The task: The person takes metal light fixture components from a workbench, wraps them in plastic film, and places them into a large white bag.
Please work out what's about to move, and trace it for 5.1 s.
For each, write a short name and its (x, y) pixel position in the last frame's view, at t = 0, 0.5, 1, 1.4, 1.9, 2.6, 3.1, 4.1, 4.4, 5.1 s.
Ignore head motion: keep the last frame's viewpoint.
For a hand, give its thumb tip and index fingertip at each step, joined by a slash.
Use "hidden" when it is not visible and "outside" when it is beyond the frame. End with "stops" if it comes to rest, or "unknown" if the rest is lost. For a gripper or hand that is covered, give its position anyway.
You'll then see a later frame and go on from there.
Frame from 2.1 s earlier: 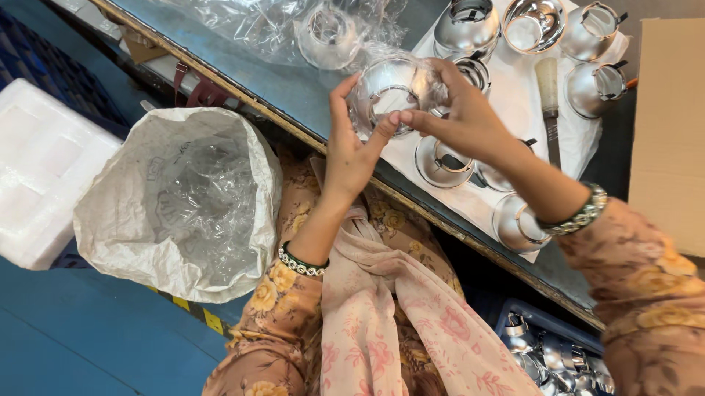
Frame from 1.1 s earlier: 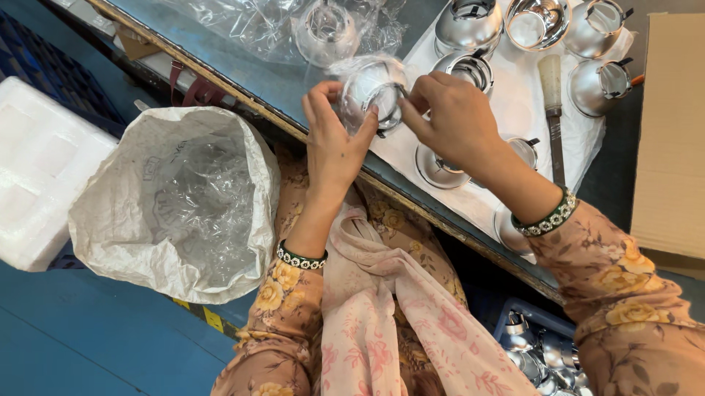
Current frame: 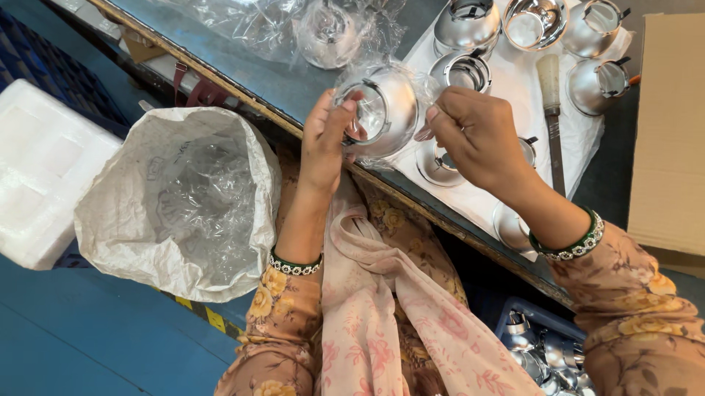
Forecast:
silver reflector cup: (378, 110) (381, 140) (400, 161) (477, 84) (467, 86) stops
silver reflector cup: hidden (389, 89) (389, 89) (389, 89) (389, 89) (389, 89) (384, 84) (416, 194) (410, 198) (409, 189)
small clear plastic wrapper: (402, 99) (373, 107) (377, 115) (338, 128) (148, 177) hidden hidden hidden hidden hidden
small clear plastic wrapper: hidden (389, 86) (389, 86) (389, 86) (389, 86) (389, 86) (383, 84) (414, 204) (408, 207) (402, 197)
left hand: (352, 106)/(362, 99) (367, 136)/(367, 123) (357, 139)/(378, 127) (311, 132)/(311, 100) (188, 200)/(151, 193) (387, 145)/(392, 88) (372, 125)/(350, 91) (405, 206)/(393, 164) (398, 196)/(390, 162) (396, 202)/(385, 199)
right hand: (433, 111)/(443, 132) (437, 133)/(442, 93) (390, 201)/(410, 137) (460, 117)/(514, 62) (465, 98)/(521, 26) (502, 216)/(515, 187) (418, 214)/(435, 166) (417, 209)/(422, 176) (413, 212)/(417, 176) (410, 204)/(419, 177)

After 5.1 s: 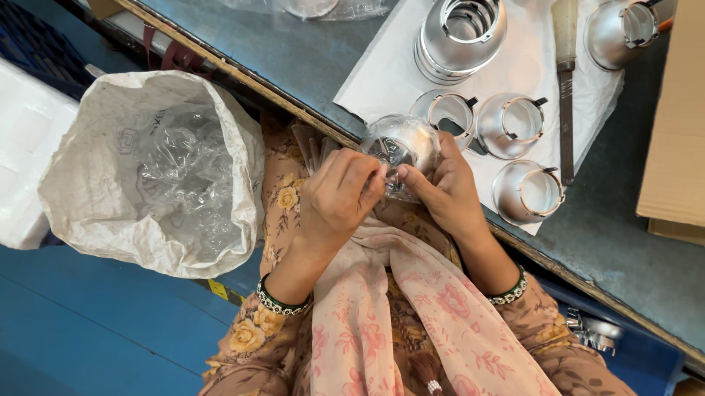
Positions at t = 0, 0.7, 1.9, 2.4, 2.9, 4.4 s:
silver reflector cup: (401, 152) (463, 218) (413, 169) (438, 150) (367, 198) (385, 78)
small clear plastic wrapper: (391, 161) (410, 202) (306, 143) (352, 177) (306, 169) hidden
left hand: (384, 166)/(372, 163) (379, 158)/(378, 155) (297, 151)/(264, 136) (348, 201)/(337, 186) (332, 184)/(313, 151) (232, 144)/(218, 113)
right hand: (403, 168)/(413, 138) (455, 209)/(411, 179) (455, 186)/(428, 149) (472, 186)/(450, 131) (381, 248)/(377, 205) (456, 197)/(459, 191)

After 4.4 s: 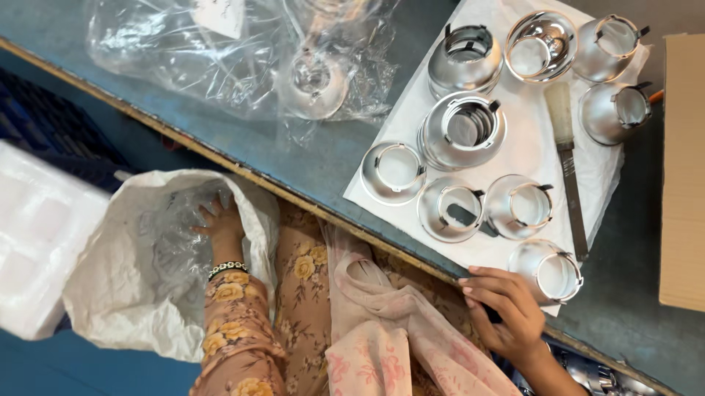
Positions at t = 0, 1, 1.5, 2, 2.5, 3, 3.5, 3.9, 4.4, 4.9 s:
silver reflector cup: (312, 85) (312, 85) (290, 87) (327, 82) (390, 101) stops
small clear plastic wrapper: (312, 85) (312, 85) (292, 90) (331, 85) (389, 98) stops
large clear plastic bag: (204, 49) (204, 49) (204, 49) (204, 49) (204, 49) (204, 49) (197, 44) (188, 55) (166, 31) (188, 15)
plastic-wrapped stack of reflectors: (331, 11) outside (290, 12) (290, 12) (290, 12) outside (321, 85) (320, 60) outside outside
left hand: (244, 218)/(230, 190) (317, 27)/outside (311, 97)/(254, 28) (357, 104)/(320, 29) (379, 27)/outside (299, 53)/(265, 11) (312, 112)/(274, 59) (279, 88)/(276, 57) (241, 65)/(210, 40) (206, 49)/(199, 73)
right hand: (468, 291)/(470, 288) (463, 293)/(466, 288) (461, 288)/(461, 286) (415, 276)/(414, 273) (412, 259)/(411, 252) (409, 261)/(408, 254) (316, 137)/(328, 63) (330, 112)/(326, 7) (417, 7)/outside (388, 46)/outside

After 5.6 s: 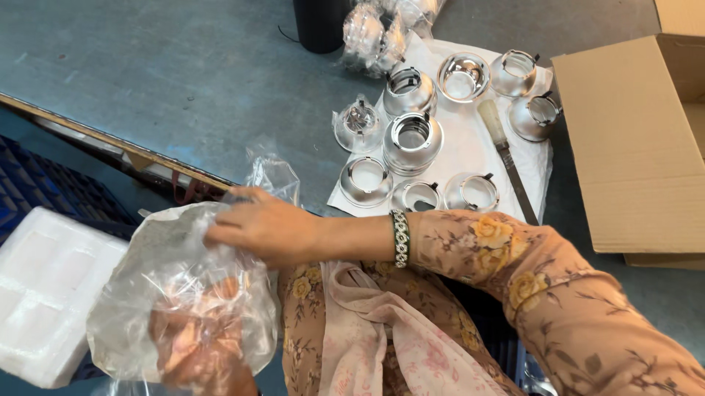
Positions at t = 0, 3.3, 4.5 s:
left hand: (271, 331)/(263, 299) (261, 236)/(256, 234) (354, 155)/(335, 134)
right hand: (241, 244)/(202, 235) (470, 320)/(475, 315) (484, 305)/(490, 302)

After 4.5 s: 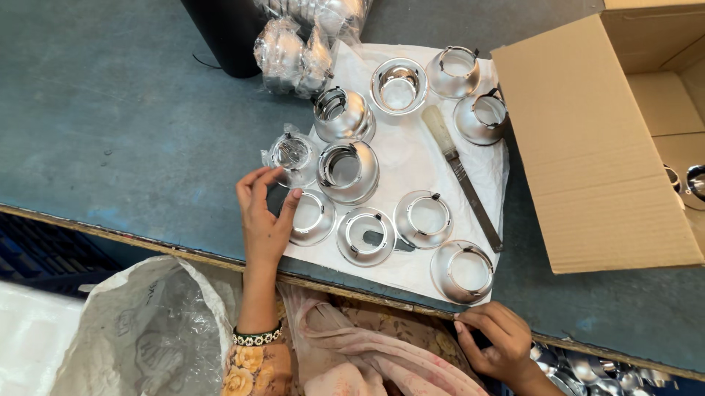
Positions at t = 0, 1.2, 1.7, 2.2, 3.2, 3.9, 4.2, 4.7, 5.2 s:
silver reflector cup: (291, 158) (286, 152) (198, 134) (401, 257) (405, 210) (429, 180) (418, 193) (438, 180) (432, 236)
small clear plastic wrapper: (289, 155) (284, 150) (196, 128) (401, 259) (405, 210) (429, 180) (418, 193) (429, 181) (406, 226)
left hand: (302, 189)/(279, 169) (301, 172)/(280, 126) (193, 148)/(186, 115) (387, 297)/(422, 264) (417, 255)/(386, 218) (403, 197)/(401, 161) (382, 207)/(387, 184) (417, 241)/(363, 196) (368, 230)/(362, 224)
right hand: (459, 320)/(463, 317) (459, 323)/(462, 320) (462, 321)/(465, 317) (407, 287)/(413, 222) (416, 213)/(413, 179) (411, 200)/(427, 149) (407, 222)/(422, 156) (414, 211)/(467, 158) (406, 261)/(446, 192)

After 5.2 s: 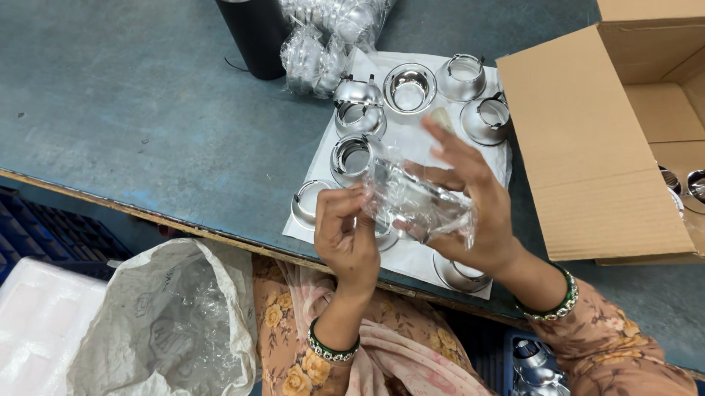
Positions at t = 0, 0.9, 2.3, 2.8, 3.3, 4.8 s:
silver reflector cup: (430, 206) (410, 259) (376, 233) (398, 240) (408, 239) (565, 120)
small clear plastic wrapper: (408, 200) (362, 212) (332, 248) (342, 236) (331, 219) hidden
left hand: (373, 203)/(367, 197) (329, 194)/(341, 203) (379, 243)/(337, 218) (384, 214)/(369, 205) (325, 207)/(340, 210) (273, 317)/(250, 299)
right hand: (403, 227)/(440, 158) (433, 240)/(390, 208) (384, 280)/(374, 185) (394, 295)/(391, 169) (417, 277)/(394, 209) (641, 111)/(548, 118)

